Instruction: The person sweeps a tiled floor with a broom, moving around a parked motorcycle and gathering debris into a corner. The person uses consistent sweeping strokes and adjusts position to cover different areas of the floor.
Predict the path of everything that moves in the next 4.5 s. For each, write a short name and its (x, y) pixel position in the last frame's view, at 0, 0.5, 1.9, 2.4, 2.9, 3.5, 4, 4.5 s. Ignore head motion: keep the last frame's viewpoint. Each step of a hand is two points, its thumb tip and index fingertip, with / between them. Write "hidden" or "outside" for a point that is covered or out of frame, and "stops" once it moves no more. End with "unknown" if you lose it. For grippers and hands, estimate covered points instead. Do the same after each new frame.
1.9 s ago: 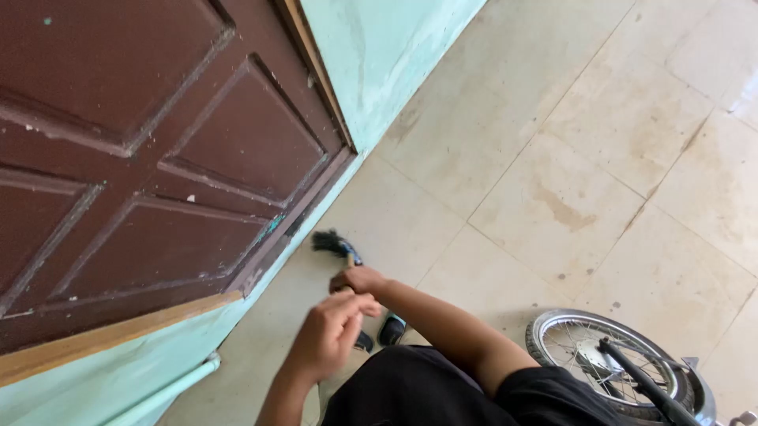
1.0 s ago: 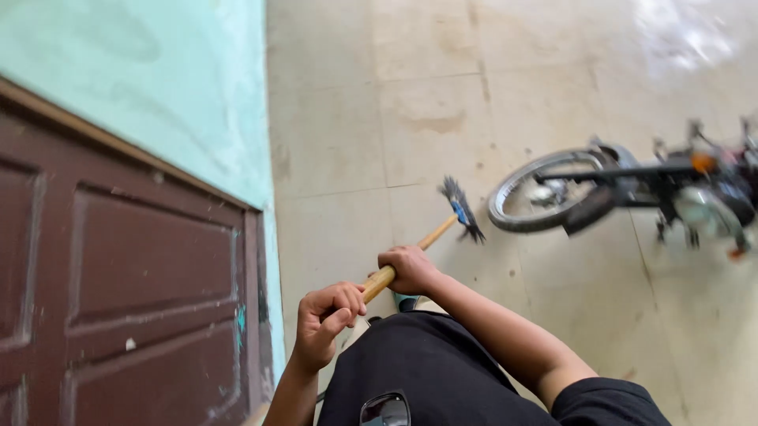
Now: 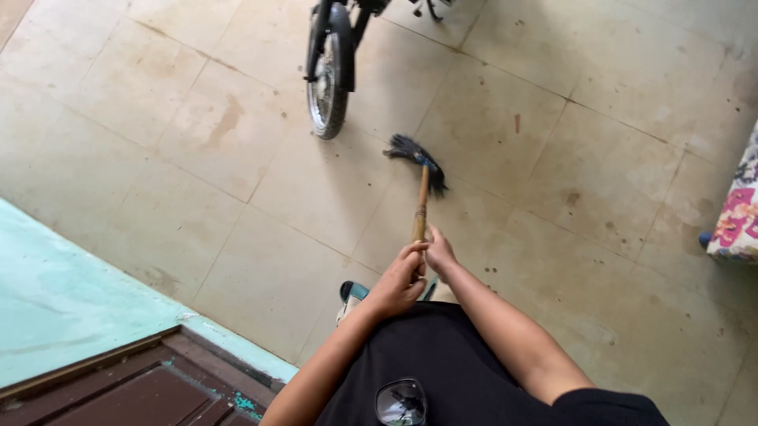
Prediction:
wooden-handled broom with black bristles: (423, 196) (472, 161) (571, 32) (635, 3) (630, 36) outside outside outside
left hand: (421, 282)/(421, 274) (480, 224)/(453, 192) (500, 29)/(489, 38) outside/(569, 7) outside outside outside outside
right hand: (425, 242)/(425, 224) (464, 210)/(467, 215) (590, 102)/(580, 110) (683, 81)/(673, 97) (685, 93)/(675, 108) outside outside outside

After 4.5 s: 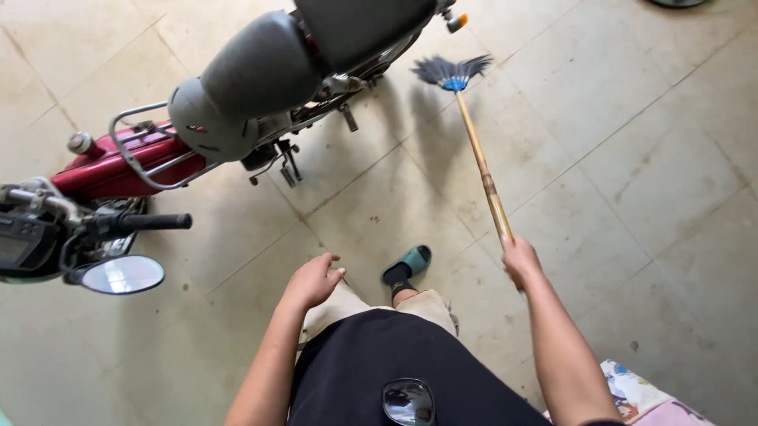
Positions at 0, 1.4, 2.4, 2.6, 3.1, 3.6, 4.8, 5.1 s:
wooden-handled broom with black bristles: (481, 163) (548, 91) (622, 38) outside outside outside outside outside
left hand: (340, 273)/(337, 260) (485, 114)/(481, 110) (635, 80)/(615, 77) (672, 73)/(649, 73) (696, 47)/(676, 52) outside outside outside
right hand: (505, 236)/(502, 247) (594, 188)/(586, 207) (686, 95)/(681, 111) (690, 66)/(683, 83) outside outside outside outside

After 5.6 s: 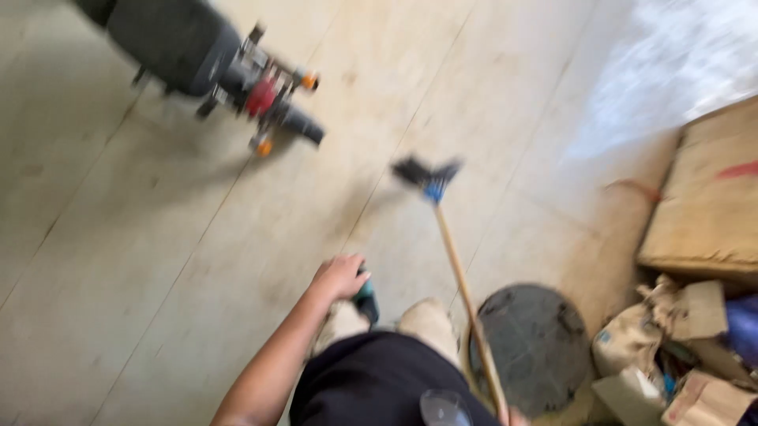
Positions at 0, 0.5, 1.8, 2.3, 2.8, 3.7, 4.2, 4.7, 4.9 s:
wooden-handled broom with black bristles: (455, 221) (474, 222) (433, 282) (487, 169) (485, 226) (470, 49) (488, 61) (476, 198) (485, 171)
left hand: (367, 276)/(364, 264) (394, 249)/(386, 245) (458, 339)/(442, 334) (467, 367)/(451, 363) (474, 340)/(459, 338) (497, 195)/(484, 204) (512, 193)/(495, 201) (574, 223)/(554, 230) (587, 240)/(568, 247)

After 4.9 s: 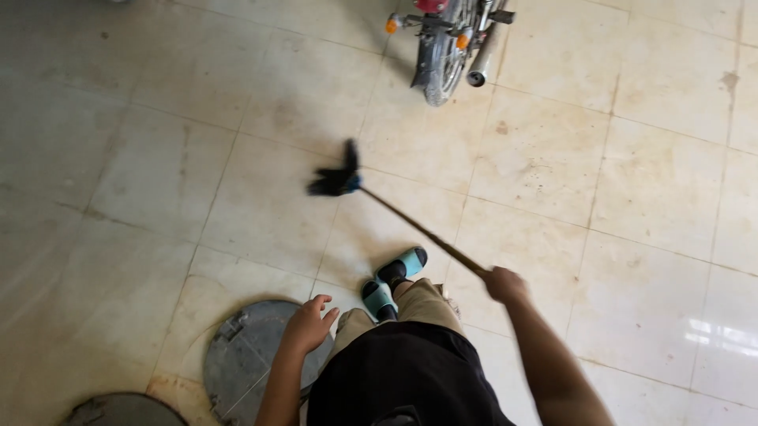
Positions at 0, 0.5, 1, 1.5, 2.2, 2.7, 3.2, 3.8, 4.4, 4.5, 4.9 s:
wooden-handled broom with black bristles: (409, 221) (562, 215) (504, 254) (676, 199) (574, 251) (633, 296) (726, 255) (674, 335) outside outside outside
left hand: (337, 309)/(332, 301) (359, 313)/(351, 300) (470, 283)/(455, 272) (540, 298)/(520, 288) (568, 305)/(549, 294) (584, 375)/(561, 361) (608, 414)/(588, 398) (678, 384)/(648, 370) outside/(750, 340) outside/(754, 340) outside
right hand: (481, 273)/(491, 279) (585, 297)/(594, 314) (591, 316)/(595, 322) (745, 264)/(753, 273) (693, 320)/(694, 324) outside outside outside outside outside outside

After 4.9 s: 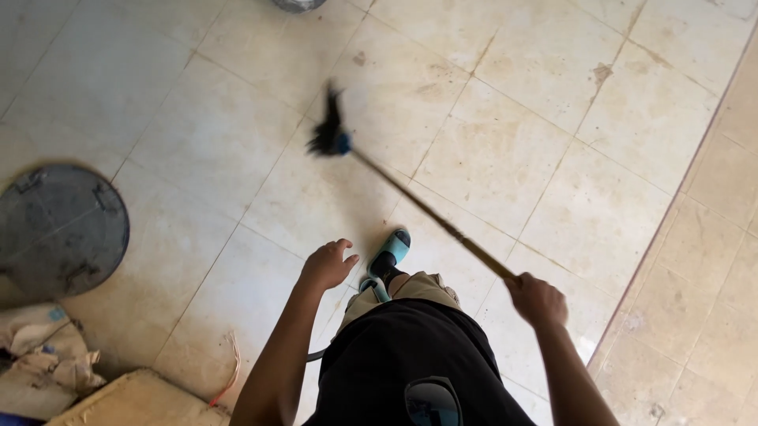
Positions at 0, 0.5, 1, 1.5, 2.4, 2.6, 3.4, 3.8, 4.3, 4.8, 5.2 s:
wooden-handled broom with black bristles: (415, 199) (420, 283) (557, 240) (441, 327) (698, 189) (654, 185) (437, 205) (532, 123) (514, 104) (452, 93) (590, 14)
left hand: (355, 259)/(350, 250) (300, 332)/(294, 323) (346, 338)/(342, 326) (401, 306)/(390, 291) (533, 310)/(506, 300) (530, 319)/(503, 311) (457, 256)/(439, 253) (438, 213)/(425, 209) (443, 177)/(431, 176) (466, 112)/(451, 126) (494, 69)/(479, 89)
right hand: (503, 284)/(516, 291) (515, 325)/(534, 330) (599, 340)/(629, 359) (533, 378)/(549, 374) (723, 267)/(729, 284) (703, 272)/(705, 283) (519, 203)/(531, 204) (608, 173)/(622, 183) (604, 160)/(612, 173) (535, 86)/(543, 92) (692, 21)/(704, 39)

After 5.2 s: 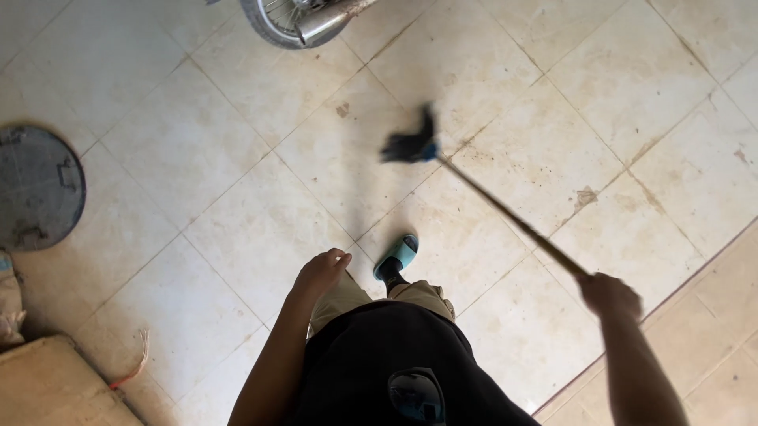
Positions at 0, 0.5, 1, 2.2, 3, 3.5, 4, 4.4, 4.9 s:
wooden-handled broom with black bristles: (497, 206) (548, 176) (347, 119) outside outside outside outside outside outside
left hand: (349, 255)/(344, 257) (370, 212)/(363, 216) (333, 153)/(326, 155) (321, 55)/(315, 62) outside outside outside outside outside
right hand: (573, 268)/(589, 284) (606, 280)/(616, 304) (427, 157)/(442, 166) (473, 57)/(482, 83) outside/(691, 37) outside outside outside outside

